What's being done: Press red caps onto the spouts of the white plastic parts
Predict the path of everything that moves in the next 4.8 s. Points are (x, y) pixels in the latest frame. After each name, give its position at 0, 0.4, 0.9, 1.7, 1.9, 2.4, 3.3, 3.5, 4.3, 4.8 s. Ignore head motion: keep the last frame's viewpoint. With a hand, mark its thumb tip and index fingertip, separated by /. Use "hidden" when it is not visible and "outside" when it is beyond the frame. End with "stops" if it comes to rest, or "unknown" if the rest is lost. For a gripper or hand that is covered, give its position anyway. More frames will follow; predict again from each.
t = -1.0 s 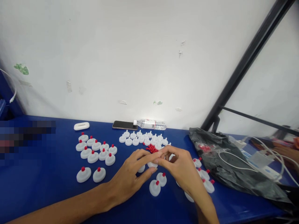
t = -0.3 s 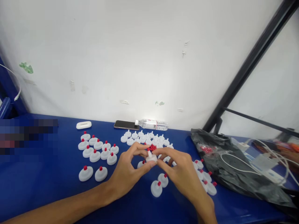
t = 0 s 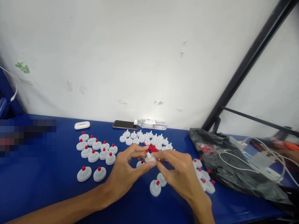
white plastic spouted part: hidden hidden hidden (181, 181) (173, 176) (151, 161) (145, 153) stops
small red cap: hidden hidden hidden hidden hidden hidden hidden hidden (157, 160) (155, 151)
left hand: (153, 163)/(148, 154) (154, 163)/(150, 157) (154, 164)/(148, 162) (148, 173)/(154, 161) (146, 170)/(152, 160) (151, 166)/(156, 157) (146, 157)/(147, 148) (146, 157)/(148, 149) (147, 158)/(149, 150) (147, 159)/(151, 152)
right hand: (157, 159)/(153, 159) (158, 159)/(152, 160) (158, 159)/(151, 162) (183, 174)/(181, 178) (177, 168)/(171, 168) (155, 155)/(153, 157) (157, 161)/(151, 159) (157, 162)/(153, 160) (160, 161)/(156, 160) (157, 152)/(155, 155)

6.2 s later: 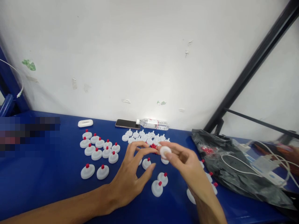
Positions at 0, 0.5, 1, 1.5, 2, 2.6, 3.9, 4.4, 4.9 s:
white plastic spouted part: (165, 152) (171, 153) (173, 167) stops
white plastic spouted part: hidden hidden (179, 163) (179, 153) (180, 153) (170, 153) hidden (183, 155) (189, 159)
small red cap: (162, 155) (169, 158) (175, 162) stops
left hand: (151, 163)/(157, 152) (148, 165)/(156, 164) (147, 165)/(155, 167) (151, 157)/(159, 155) (155, 154)/(158, 156) (168, 145)/(170, 146) (177, 159)/(180, 155) (156, 149)/(161, 152) (154, 155)/(157, 157)
right hand: (163, 152)/(160, 145) (166, 148)/(166, 151) (182, 155)/(179, 156) (184, 150)/(184, 153) (177, 149)/(177, 151) (163, 153)/(166, 142) (162, 156)/(163, 150) (182, 150)/(181, 152) (172, 152)/(170, 152)

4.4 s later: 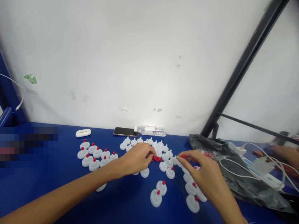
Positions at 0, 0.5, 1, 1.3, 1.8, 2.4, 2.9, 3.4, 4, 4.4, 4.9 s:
white plastic spouted part: (179, 161) (185, 165) (185, 165) (185, 165) (185, 165) (185, 165) (185, 165) (185, 165) (185, 165) hidden hidden
white plastic spouted part: (165, 157) (165, 157) (164, 158) (165, 156) (166, 158) (167, 156) (165, 155) (165, 152) (157, 149) (148, 156) hidden
white plastic spouted part: hidden hidden hidden hidden hidden hidden hidden hidden (169, 164) (169, 164) (161, 169)
left hand: (154, 156)/(159, 159) (152, 162)/(155, 165) (152, 161)/(154, 164) (165, 152)/(164, 153) (164, 159)/(165, 159) (169, 155)/(173, 150) (174, 166)/(176, 159) (174, 156)/(178, 156) (162, 156)/(163, 158) (152, 162)/(152, 159) (150, 154)/(150, 159)
right hand: (179, 157)/(179, 158) (170, 159)/(169, 159) (166, 156)/(168, 159) (162, 158)/(163, 153) (161, 161)/(162, 151) (165, 159)/(169, 146) (166, 158)/(164, 151) (166, 157)/(164, 151) (168, 154)/(165, 146) (171, 159)/(168, 161) (163, 164)/(160, 164)

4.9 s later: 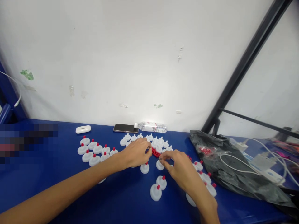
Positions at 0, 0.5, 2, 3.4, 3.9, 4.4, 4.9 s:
white plastic spouted part: (160, 165) (161, 159) (166, 150) (162, 167) stops
white plastic spouted part: hidden hidden hidden hidden (173, 155) (169, 147) (163, 151)
left hand: (150, 149)/(150, 154) (147, 153)/(148, 157) (165, 146)/(165, 145) (158, 155)/(156, 163) (151, 161)/(152, 168) (147, 166)/(151, 171) (159, 146)/(164, 149)
right hand: (163, 160)/(159, 159) (164, 157)/(162, 158) (162, 150)/(166, 144) (163, 155)/(162, 157) (177, 152)/(173, 151) (170, 149)/(168, 143) (163, 154)/(162, 141)

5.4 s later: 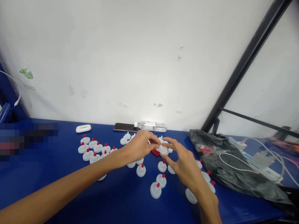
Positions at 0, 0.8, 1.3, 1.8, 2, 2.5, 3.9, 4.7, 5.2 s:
white plastic spouted part: (163, 149) (162, 150) (168, 150) (168, 157) stops
white plastic spouted part: hidden hidden hidden (165, 151) (165, 150) (161, 135) (161, 134) (161, 134) (177, 146)
left hand: (160, 146)/(164, 149) (169, 156)/(173, 152) (157, 143)/(159, 146) unknown
right hand: (164, 153)/(162, 139) (162, 155)/(162, 143) (168, 151)/(165, 147) (171, 148)/(168, 149) (167, 147)/(166, 149) (161, 130)/(161, 132) (156, 133)/(159, 126) (156, 132)/(157, 133) (173, 136)/(175, 137)

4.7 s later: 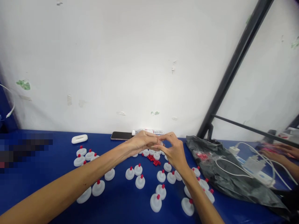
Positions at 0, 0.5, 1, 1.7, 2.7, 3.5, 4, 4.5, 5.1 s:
white plastic spouted part: (160, 144) (175, 154) (178, 160) hidden hidden hidden hidden hidden hidden
white plastic spouted part: (167, 157) (167, 157) (167, 155) (162, 145) (159, 148) (160, 146) (158, 144) (165, 144) (168, 158)
left hand: (163, 144)/(162, 146) (143, 146)/(142, 144) (141, 153)/(141, 147) (144, 155)/(144, 150) (147, 155)/(145, 151) (158, 147)/(156, 147) (160, 142)/(160, 144) (150, 144)/(151, 143) (142, 159)/(140, 155)
right hand: (155, 141)/(156, 142) (171, 144)/(173, 144) (168, 152)/(169, 153) (159, 143)/(161, 141) (155, 149)/(160, 147) (156, 148)/(159, 143) (159, 139)/(155, 136) (163, 139)/(164, 137) (167, 151)/(169, 154)

